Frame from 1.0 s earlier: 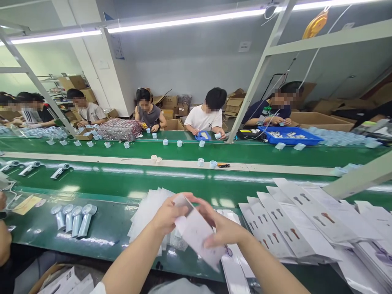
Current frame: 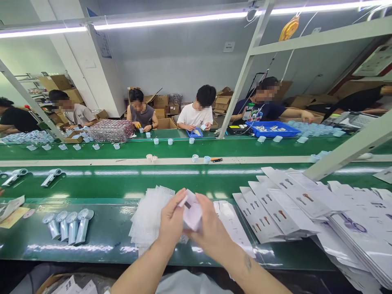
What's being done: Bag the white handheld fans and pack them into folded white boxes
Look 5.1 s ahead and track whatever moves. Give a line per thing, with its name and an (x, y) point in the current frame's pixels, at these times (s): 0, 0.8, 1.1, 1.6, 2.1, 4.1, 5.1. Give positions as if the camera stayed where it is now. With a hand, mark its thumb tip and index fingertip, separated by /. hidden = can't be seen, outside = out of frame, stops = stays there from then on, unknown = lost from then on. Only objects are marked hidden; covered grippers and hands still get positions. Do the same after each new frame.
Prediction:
white product box: (191, 212) (200, 219) (226, 214) (315, 190) stops
white product box: (233, 225) (233, 225) (233, 225) (230, 234) (229, 233) (174, 225) (199, 214)
left hand: (184, 201)/(183, 190) (206, 217)/(201, 203) (229, 223)/(220, 189) (291, 199)/(333, 200) (231, 213)/(230, 206) (168, 218)/(160, 201) (198, 208)/(198, 198)
right hand: (188, 228)/(194, 194) (205, 238)/(205, 202) (232, 236)/(240, 198) (249, 236)/(248, 233) (239, 236)/(245, 231) (184, 242)/(177, 203) (194, 230)/(200, 202)

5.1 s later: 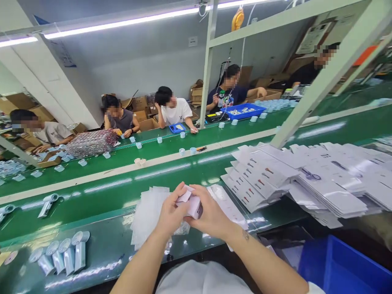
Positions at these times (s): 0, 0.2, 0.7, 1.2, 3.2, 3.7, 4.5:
white product box: (190, 204) (198, 204) (214, 207) (236, 200) (272, 155) stops
white product box: (225, 206) (225, 206) (225, 206) (225, 206) (237, 195) (222, 199) (167, 224)
left hand: (186, 198)/(185, 190) (198, 201)/(195, 190) (217, 204)/(212, 190) (230, 193)/(228, 177) (224, 195)/(218, 190) (204, 202)/(206, 202) (162, 213)/(155, 196)
right hand: (187, 220)/(187, 192) (197, 219)/(199, 189) (216, 223)/(217, 187) (240, 216)/(246, 175) (234, 213)/(228, 203) (233, 214)/(198, 208) (178, 232)/(160, 197)

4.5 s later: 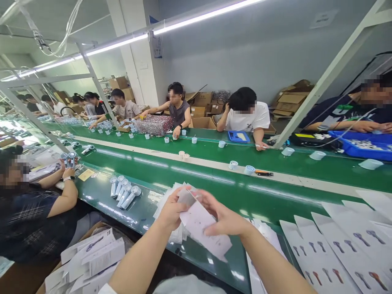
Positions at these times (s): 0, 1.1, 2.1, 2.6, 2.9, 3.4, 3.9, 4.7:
white product box: (202, 223) (213, 226) (265, 242) (269, 238) stops
white handheld fan: (130, 196) (130, 196) (130, 196) (130, 196) (132, 197) (159, 206) (171, 214) (202, 238)
white fan in bubble bag: (210, 225) (210, 225) (210, 225) (209, 220) (204, 215) stops
bubble wrap bag: hidden hidden hidden hidden hidden (175, 202) (183, 206) (188, 206)
left hand: (194, 209)/(191, 190) (222, 225)/(218, 207) unknown
right hand: (203, 236)/(196, 194) (212, 240)/(221, 208) (278, 256)/(291, 225) unknown

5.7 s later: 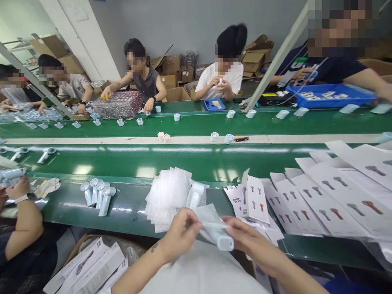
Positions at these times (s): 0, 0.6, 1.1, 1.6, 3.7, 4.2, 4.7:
white handheld fan: (214, 231) (221, 198) (212, 197) stops
white handheld fan: (107, 200) (106, 197) (166, 197) (211, 221) (221, 246) (214, 198) (216, 202)
white handheld fan: (100, 194) (100, 194) (100, 194) (100, 194) (100, 194) (102, 192) (134, 197)
bubble wrap bag: (209, 224) (219, 198) (211, 197) stops
bubble wrap bag: hidden (171, 197) (171, 197) (173, 190) (221, 248) (215, 202) (216, 202)
left hand: (198, 223)/(196, 222) (115, 201)/(112, 203) (164, 201)/(166, 205) (179, 202)/(181, 205) (209, 243)/(221, 247) (112, 197)/(107, 200) unknown
right hand: (227, 225)/(229, 230) (218, 200)/(225, 196) (194, 194)/(196, 193) (208, 208)/(206, 211) (217, 214)/(212, 218) (210, 198)/(216, 187) (196, 208)/(196, 207)

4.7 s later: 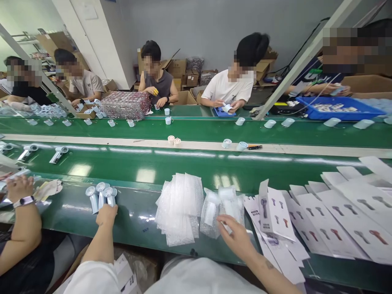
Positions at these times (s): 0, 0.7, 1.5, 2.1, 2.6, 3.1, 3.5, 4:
white handheld fan: (148, 208) (234, 227) (225, 240) (254, 269) (251, 230) (249, 211) (250, 215) (250, 215)
white handheld fan: (101, 194) (101, 194) (101, 194) (101, 194) (101, 194) (144, 198) (186, 202) (199, 224)
bubble wrap bag: (183, 206) (186, 201) (210, 221) (250, 266) (250, 234) (250, 217) stops
bubble wrap bag: hidden hidden (179, 206) (179, 206) (179, 206) (179, 206) (179, 206) (170, 200)
right hand: (219, 224)/(216, 222) (233, 216)/(230, 218) (218, 224)/(219, 224) (279, 283)/outside unknown

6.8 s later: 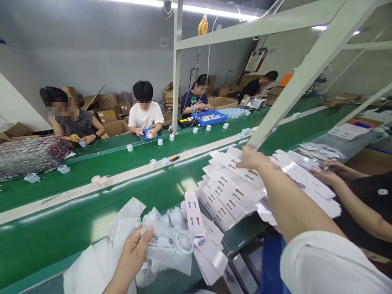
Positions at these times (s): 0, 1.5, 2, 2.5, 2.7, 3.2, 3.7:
white product box: (244, 174) (244, 174) (244, 174) (232, 171) (228, 170) (143, 171) (121, 195)
white product box: (252, 165) hidden (166, 177) stops
white handheld fan: (168, 244) (166, 168) (166, 175) stops
white fan in bubble bag: (153, 219) hidden hidden (145, 243) (145, 249) (106, 236) (105, 191)
bubble wrap bag: (167, 247) (170, 170) (166, 175) stops
left hand: (151, 227)/(152, 239) (170, 177)/(169, 173) (176, 180)/(170, 174) (158, 234)/(149, 236) (165, 240)/(157, 238) (107, 251)/(101, 241) (102, 207)/(109, 205)

